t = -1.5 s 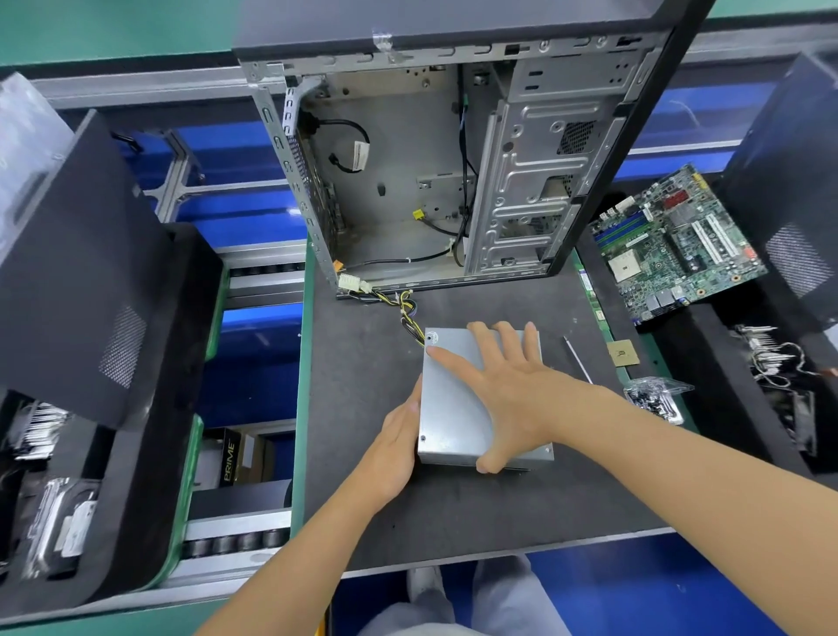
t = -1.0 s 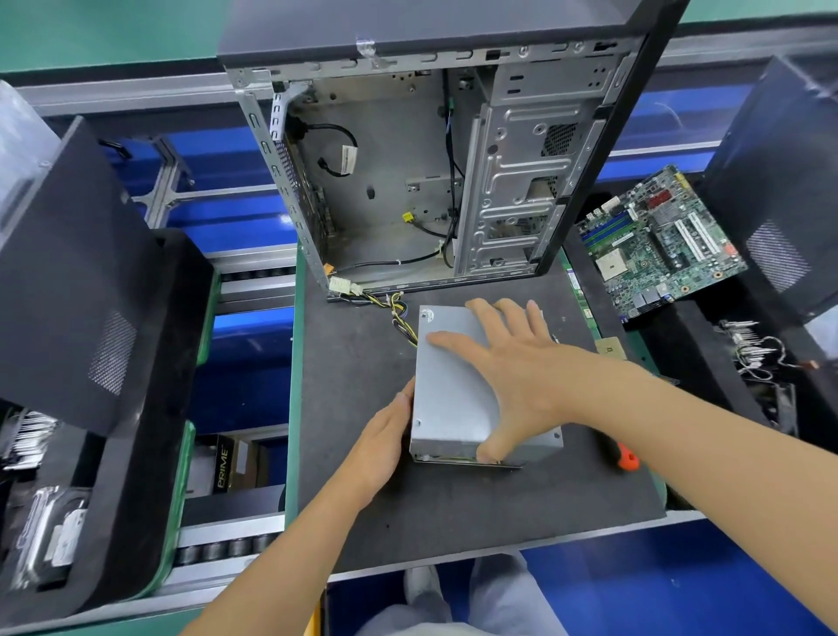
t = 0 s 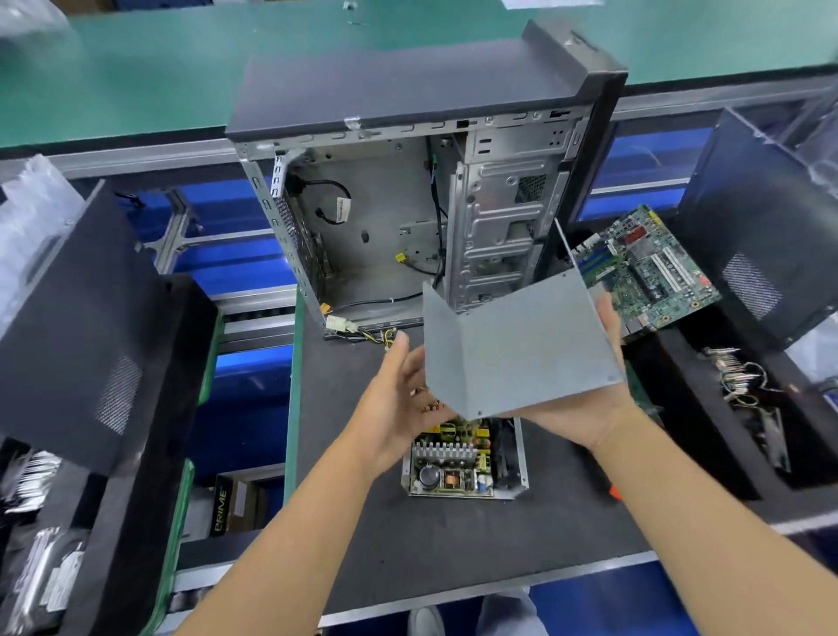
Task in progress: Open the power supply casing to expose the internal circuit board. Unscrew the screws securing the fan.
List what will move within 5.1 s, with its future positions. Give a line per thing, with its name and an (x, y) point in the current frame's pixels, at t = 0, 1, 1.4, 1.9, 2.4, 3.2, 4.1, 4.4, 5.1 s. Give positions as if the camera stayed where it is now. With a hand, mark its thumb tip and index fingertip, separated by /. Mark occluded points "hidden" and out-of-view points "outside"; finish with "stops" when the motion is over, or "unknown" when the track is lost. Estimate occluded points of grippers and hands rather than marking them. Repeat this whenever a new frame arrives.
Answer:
gray metal power supply cover: (521, 344) (548, 330) (576, 338) (608, 327) (595, 334) (553, 340) (543, 343) stops
power supply unit with circuit board and fan: (465, 452) (465, 452) (467, 434) (440, 432) (441, 426) (442, 424) (439, 431) (433, 433) (423, 432)
orange and black screwdriver: (613, 489) (613, 489) (613, 489) (613, 489) (613, 489) (613, 489) (613, 489) (613, 489) (522, 462)
left hand: (410, 333)/(447, 347) (432, 365)/(403, 371) (406, 422)/(418, 413) (392, 382)/(417, 385) (397, 375)/(428, 369) (399, 374)/(426, 367) (408, 379)/(415, 363) (399, 383)/(399, 371) (447, 479)/(442, 444)
right hand: (594, 293)/(500, 312) (606, 297)/(576, 314) (624, 304)/(614, 328) (648, 287)/(648, 313) (627, 295)/(622, 315) (594, 305)/(589, 329) (513, 408)/(531, 421) (495, 428)/(509, 443) (524, 425)/(518, 431)

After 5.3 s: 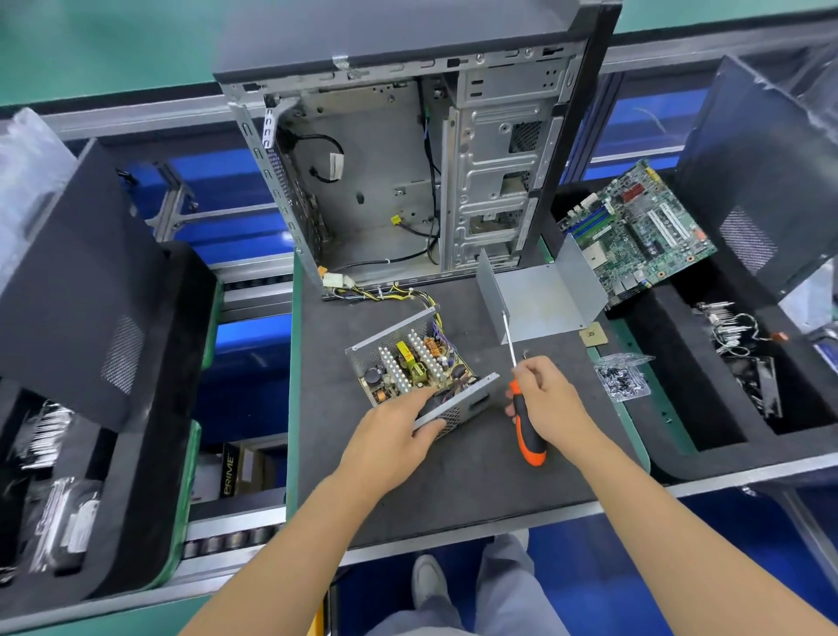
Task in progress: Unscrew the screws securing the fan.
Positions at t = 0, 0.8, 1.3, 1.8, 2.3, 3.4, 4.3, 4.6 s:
power supply unit with circuit board and fan: (418, 372) (436, 364) (442, 366) (447, 366) (441, 364) stops
orange and black screwdriver: (521, 400) (540, 345) (549, 279) (554, 312) (540, 304) (525, 280) (531, 291) (469, 253)
left hand: (441, 415)/(438, 388) (412, 349)/(426, 351) (426, 347)/(430, 324) (429, 336)/(444, 328) (420, 334)/(434, 327) (422, 325)/(432, 329) (425, 317)/(436, 330) (420, 322)/(432, 332)
right hand: (519, 368)/(513, 376) (527, 338)/(532, 323) (557, 285)/(573, 266) (566, 286)/(579, 298) (552, 271)/(565, 287) (527, 244)/(543, 258) (538, 253)/(550, 270) (443, 195)/(485, 190)

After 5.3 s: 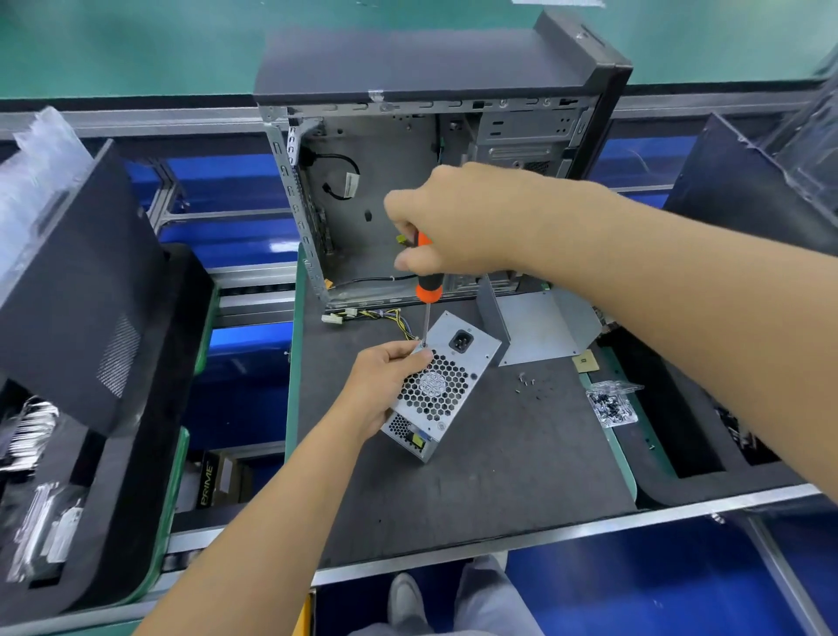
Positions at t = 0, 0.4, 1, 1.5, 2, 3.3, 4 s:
orange and black screwdriver: (429, 279) (426, 283) (450, 278) (451, 279) (457, 275) (476, 253) (470, 292)
left hand: (429, 354)/(431, 351) (433, 355)/(433, 351) (434, 356)/(434, 351) (434, 355)/(433, 350) (431, 355)/(433, 349) (420, 340)/(422, 338) (379, 363)/(384, 388)
right hand: (397, 253)/(419, 225) (371, 238)/(439, 222) (395, 221)/(479, 221) (437, 263)/(459, 232) (411, 264)/(447, 222) (481, 232)/(478, 219) (470, 266)/(473, 259)

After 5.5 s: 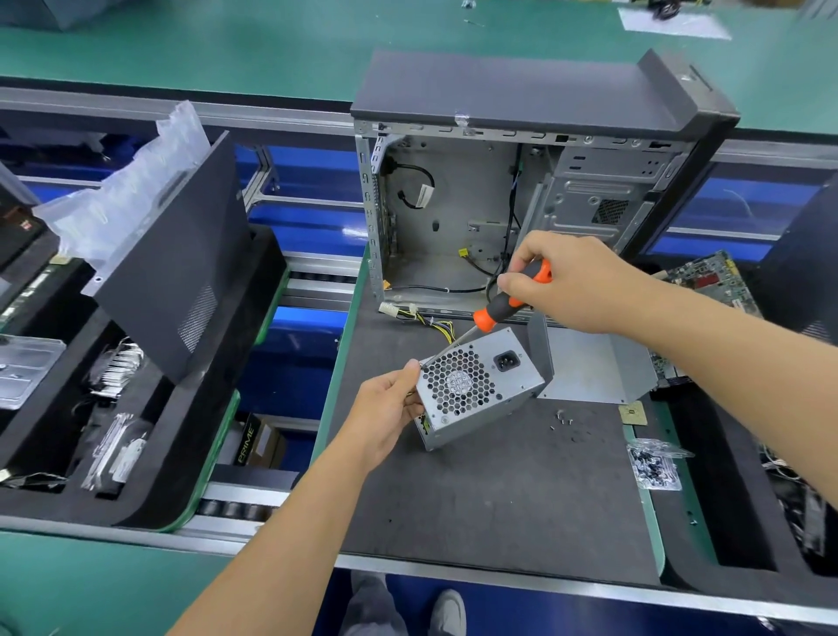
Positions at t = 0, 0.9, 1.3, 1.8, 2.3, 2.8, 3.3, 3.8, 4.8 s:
orange and black screwdriver: (496, 309) (509, 313) (522, 324) (525, 332) (528, 333) (471, 303) (418, 314) stops
right hand: (499, 274)/(514, 280) (514, 250)/(539, 298) (533, 264)/(549, 309) (538, 277)/(550, 316) (541, 280)/(552, 317) (443, 269)/(490, 259) (363, 265)/(424, 254) (395, 278)/(425, 257) (389, 297)/(399, 259)

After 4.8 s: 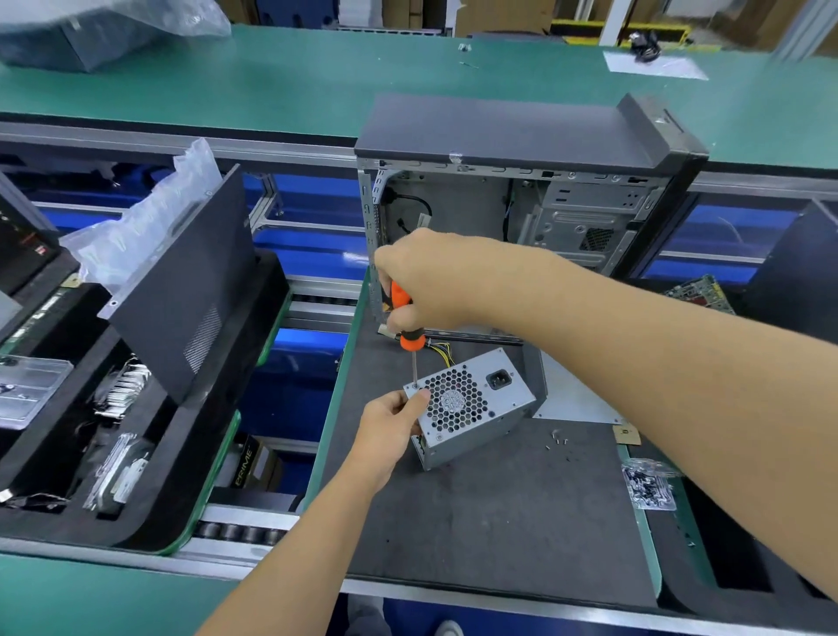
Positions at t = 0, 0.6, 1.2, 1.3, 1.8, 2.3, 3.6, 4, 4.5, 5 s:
orange and black screwdriver: (411, 332) (422, 332) (433, 329) (430, 330) (418, 327) (420, 330) (423, 329) (412, 333) (427, 331) (436, 332)
left hand: (423, 392)/(431, 399) (424, 393)/(432, 401) (424, 391)/(432, 398) (424, 392)/(432, 399) (424, 392)/(432, 399) (425, 392)/(433, 398) (424, 393)/(433, 397) (425, 393)/(433, 398) (428, 395)/(431, 398) (427, 393)/(416, 377)
right hand: (388, 320)/(398, 285) (388, 293)/(430, 279) (376, 298)/(458, 279) (389, 286)/(451, 275) (411, 323)/(398, 289) (402, 293)/(412, 275) (358, 284)/(437, 279) (390, 304)/(398, 267) (387, 303)/(427, 277) (392, 317)/(429, 273)

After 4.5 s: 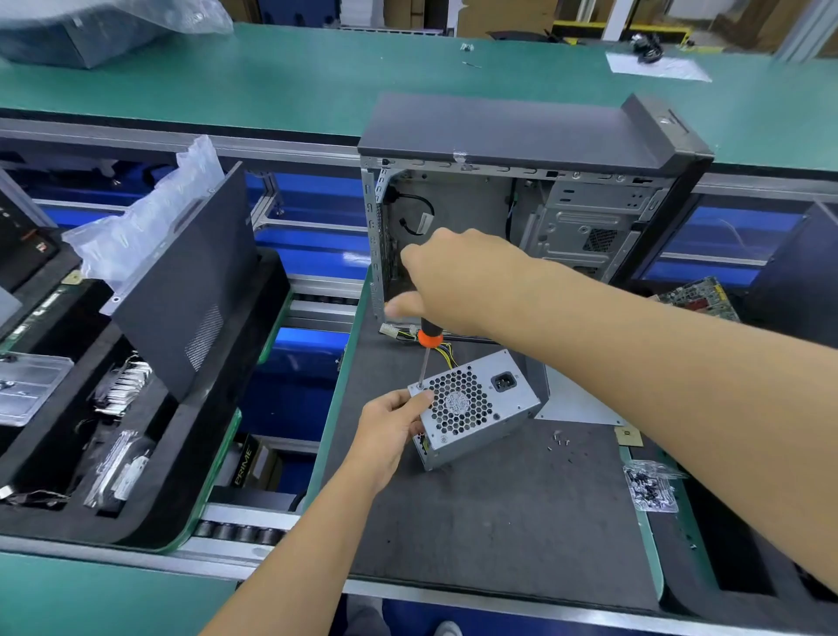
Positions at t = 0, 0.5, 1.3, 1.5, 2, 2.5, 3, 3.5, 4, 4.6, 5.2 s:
orange and black screwdriver: (431, 330) (439, 332) (438, 330) (440, 330) (440, 329) (440, 326) (449, 319) (463, 324) (487, 328) (498, 330) (503, 333)
left hand: (429, 395)/(433, 398) (429, 393)/(418, 377) (423, 389)/(421, 385) (426, 386)/(423, 385) (423, 386)/(424, 385) (424, 386)/(421, 388) (421, 383)/(426, 390) (409, 376)/(411, 387) (398, 406)/(406, 396) (389, 430)/(397, 410) (438, 403)/(442, 441)
right hand: (390, 302)/(431, 276) (395, 316)/(433, 272) (386, 302)/(435, 271) (414, 289)/(438, 274) (398, 309)/(434, 268) (427, 303)/(431, 276) (438, 293)/(446, 267) (452, 299)/(461, 275) (475, 305)/(488, 283) (493, 306)/(505, 287) (496, 308)/(511, 290)

